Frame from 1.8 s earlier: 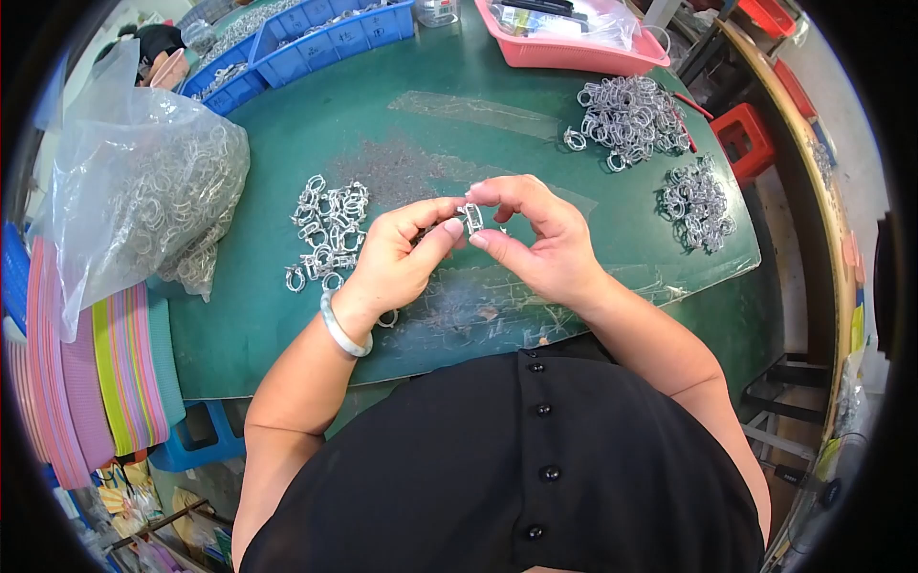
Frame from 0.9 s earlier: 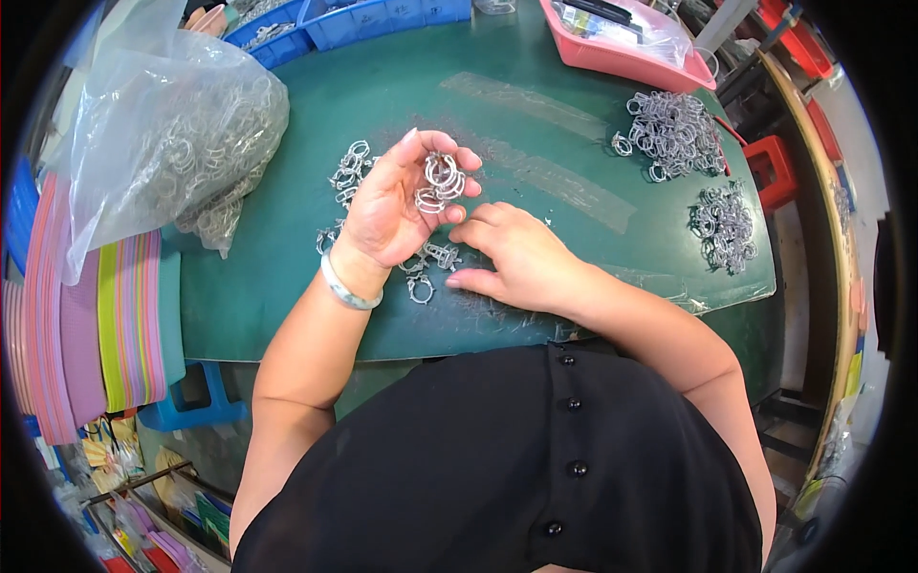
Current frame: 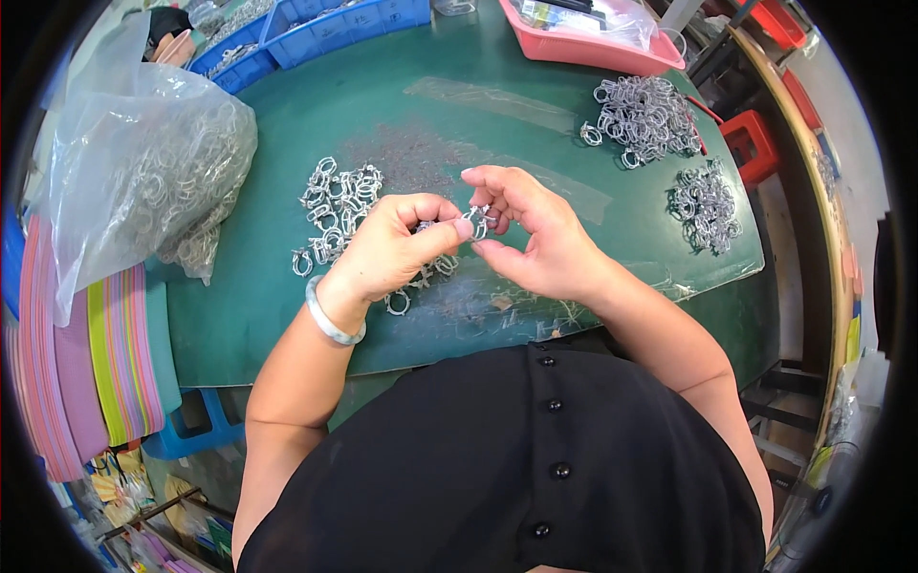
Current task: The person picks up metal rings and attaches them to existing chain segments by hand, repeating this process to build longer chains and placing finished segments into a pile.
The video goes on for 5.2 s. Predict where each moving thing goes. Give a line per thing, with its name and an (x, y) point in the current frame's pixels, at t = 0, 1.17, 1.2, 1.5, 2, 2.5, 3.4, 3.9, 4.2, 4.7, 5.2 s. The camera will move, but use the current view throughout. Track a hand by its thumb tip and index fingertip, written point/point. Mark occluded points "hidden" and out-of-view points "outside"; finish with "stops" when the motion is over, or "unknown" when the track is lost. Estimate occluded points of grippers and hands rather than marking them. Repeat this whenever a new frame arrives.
bunch of metal rings: (426, 229) (433, 223) (433, 223) (434, 221) (440, 228) (444, 245) (426, 233) (426, 233) (430, 246) (379, 194) (402, 219)
metal ring clamp: (476, 222) (480, 203) (480, 203) (479, 211) (493, 207) (486, 201) (449, 183) (444, 182) (499, 170) (588, 130) hidden
metal ring clamp: (446, 264) (446, 264) (446, 264) (446, 264) (446, 264) (446, 264) (446, 264) (446, 264) (446, 264) (446, 264) (469, 233)
left hand: (463, 225)/(464, 235) (469, 217)/(480, 222) (469, 217)/(481, 222) (474, 221)/(475, 206) (481, 230)/(488, 192) (463, 207)/(485, 195) (425, 174)/(464, 197) (423, 177)/(455, 203) (430, 183)/(467, 216) (367, 152)/(398, 143) (422, 181)/(433, 180)
right hand: (484, 245)/(471, 180) (498, 204)/(486, 187) (498, 205)/(485, 187) (504, 224)/(497, 181) (503, 226)/(514, 165) (502, 219)/(508, 180) (498, 209)/(496, 182) (482, 204)/(476, 165) (502, 182)/(496, 153) (573, 129)/(570, 104) (477, 250)/(472, 220)

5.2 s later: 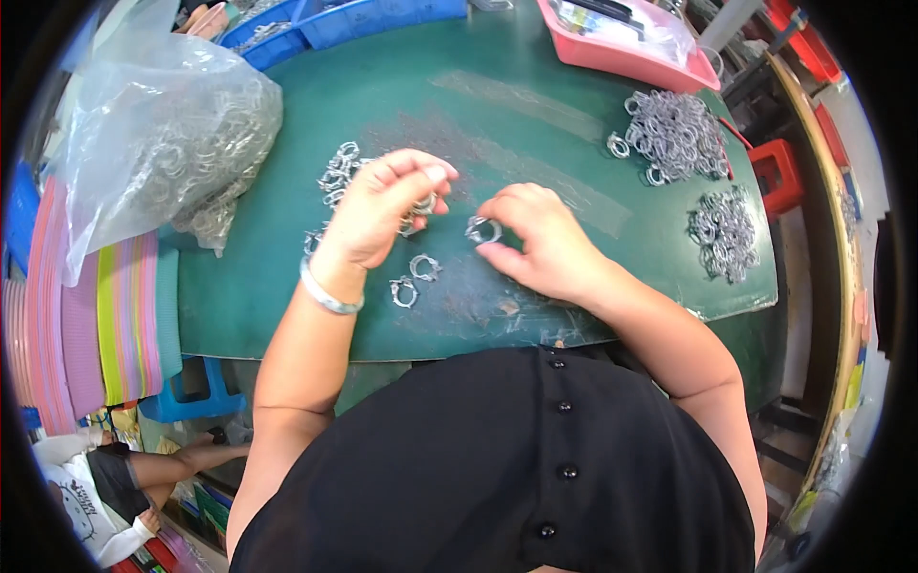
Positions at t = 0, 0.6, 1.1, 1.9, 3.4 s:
bunch of metal rings: (417, 209) (202, 266) (43, 345) (450, 237) (82, 245)
metal ring clamp: (483, 231) (541, 199) (552, 199) (552, 189) (526, 184)
left hand: (441, 173)/(453, 173) (525, 205)/(516, 211) unknown
right hand: (490, 248)/(488, 217) (547, 215)/(538, 181) (558, 214)/(553, 180) (556, 203)/(548, 169) (529, 202)/(524, 164)

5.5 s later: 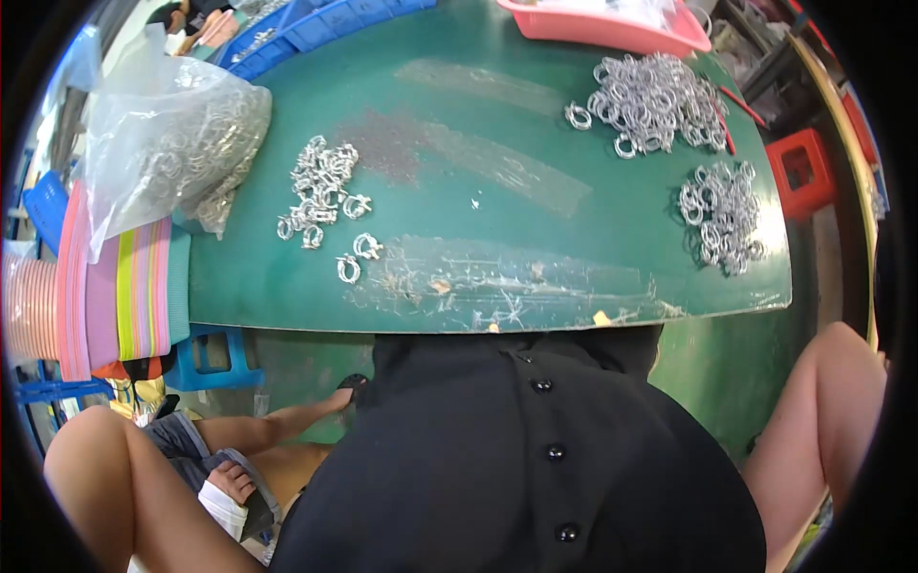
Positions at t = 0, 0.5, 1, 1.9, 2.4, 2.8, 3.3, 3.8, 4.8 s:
bunch of metal rings: hidden hidden (185, 273) (405, 186) (410, 185) (411, 183) (410, 184) (408, 186) (395, 181)
metal ring clamp: hidden hidden (748, 92) (446, 148) (446, 155) (446, 157) (445, 155) (446, 158) (663, 61)
left hand: (279, 534)/(318, 513) (277, 423)/(322, 401) (147, 267)/(151, 235) (412, 140)/(432, 153) (418, 140)/(438, 157) (419, 142)/(439, 156) (422, 144)/(440, 159) (424, 146)/(437, 156) (400, 147)/(414, 155)

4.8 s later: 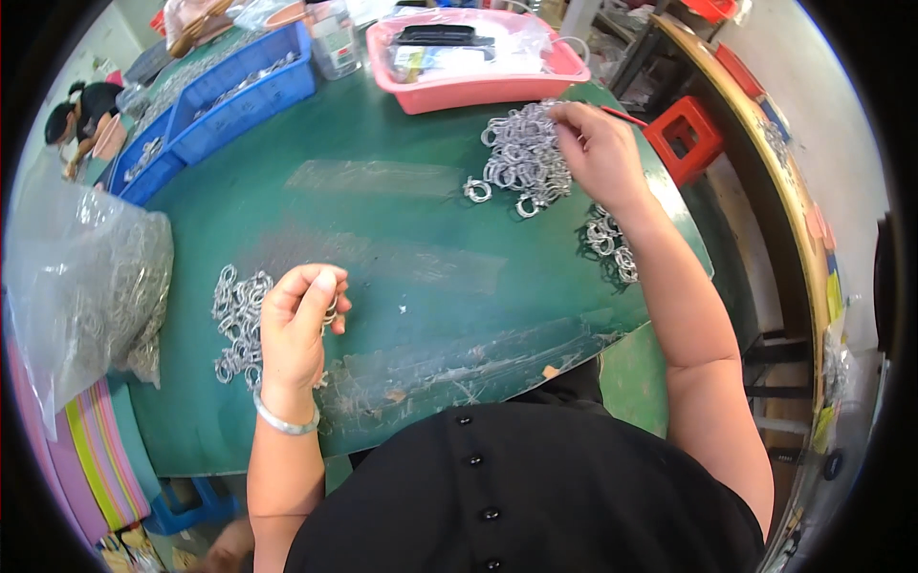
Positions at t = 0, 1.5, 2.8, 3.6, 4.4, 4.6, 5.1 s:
bunch of metal rings: (330, 308) hidden (334, 313) (335, 312) (333, 311) (318, 289) (335, 313)
left hand: (326, 273)/(340, 276) (348, 279)/(357, 285) (335, 266)/(351, 278) (335, 266)/(353, 272) (330, 264)/(350, 264) (343, 273)/(353, 265) (337, 276)/(352, 255)
right hand: (563, 130)/(555, 115) (365, 289)/(351, 260) (370, 293)/(360, 255) (374, 284)/(362, 247) (376, 261)/(366, 256) (378, 273)/(374, 261) (379, 275)/(371, 257)

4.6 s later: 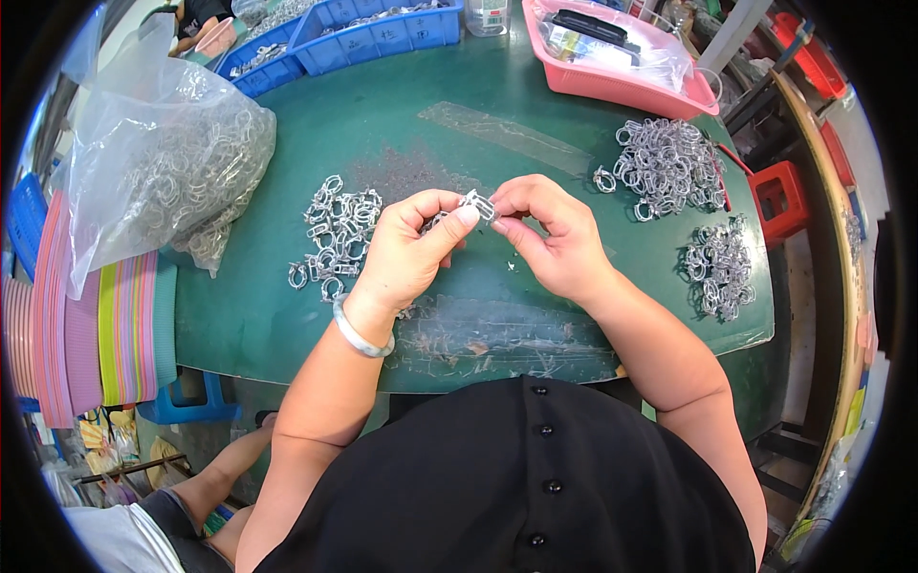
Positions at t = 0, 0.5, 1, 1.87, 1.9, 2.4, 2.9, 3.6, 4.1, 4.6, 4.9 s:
bunch of metal rings: (435, 222) (446, 249) (293, 194) (385, 250) (386, 249) (403, 253) (417, 252) (426, 257) (427, 258) (420, 241) (422, 236)
metal ring clamp: hidden hidden hidden (420, 215) (421, 214) (443, 216) (451, 227) (466, 215) (469, 219) stops
left hand: (467, 213)/(475, 209) (462, 213)/(478, 199) (253, 168)/(277, 151) (402, 208)/(410, 216) (404, 209)/(414, 216) (418, 206)/(434, 219) (430, 204)/(447, 216) (439, 214)/(461, 212) (443, 219)/(462, 213) (445, 226)/(460, 195) (449, 224)/(456, 187)
right hand: (501, 223)/(502, 210) (503, 225)/(507, 205) (427, 225)/(415, 208) (428, 230)/(419, 181) (432, 231)/(421, 179) (458, 238)/(451, 180) (468, 250)/(449, 207) (481, 230)/(481, 207) (490, 219)/(482, 205) (490, 228)/(476, 209) (486, 240)/(483, 199)

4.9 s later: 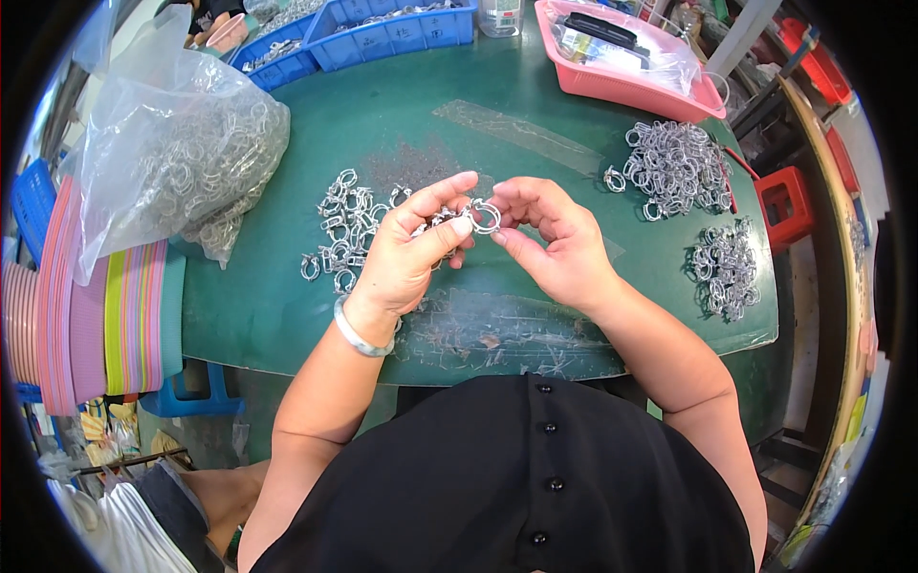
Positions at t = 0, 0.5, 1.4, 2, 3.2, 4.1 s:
bunch of metal rings: (438, 229) (363, 205) (413, 240) (444, 251) (454, 256) (440, 230)
metal ring clamp: (399, 195) (418, 203) (453, 217) (487, 216) (494, 227) (490, 216)
left hand: (464, 218)/(471, 182) (333, 189)/(363, 150) (435, 206)/(439, 210) (457, 209)/(466, 220) (467, 210)/(478, 229) (469, 233)/(479, 199)
right hand: (500, 234)/(498, 194) (477, 220)/(471, 193) (465, 223)/(455, 202) (503, 211)/(488, 202) (508, 213)/(490, 207) (508, 229)/(502, 175)

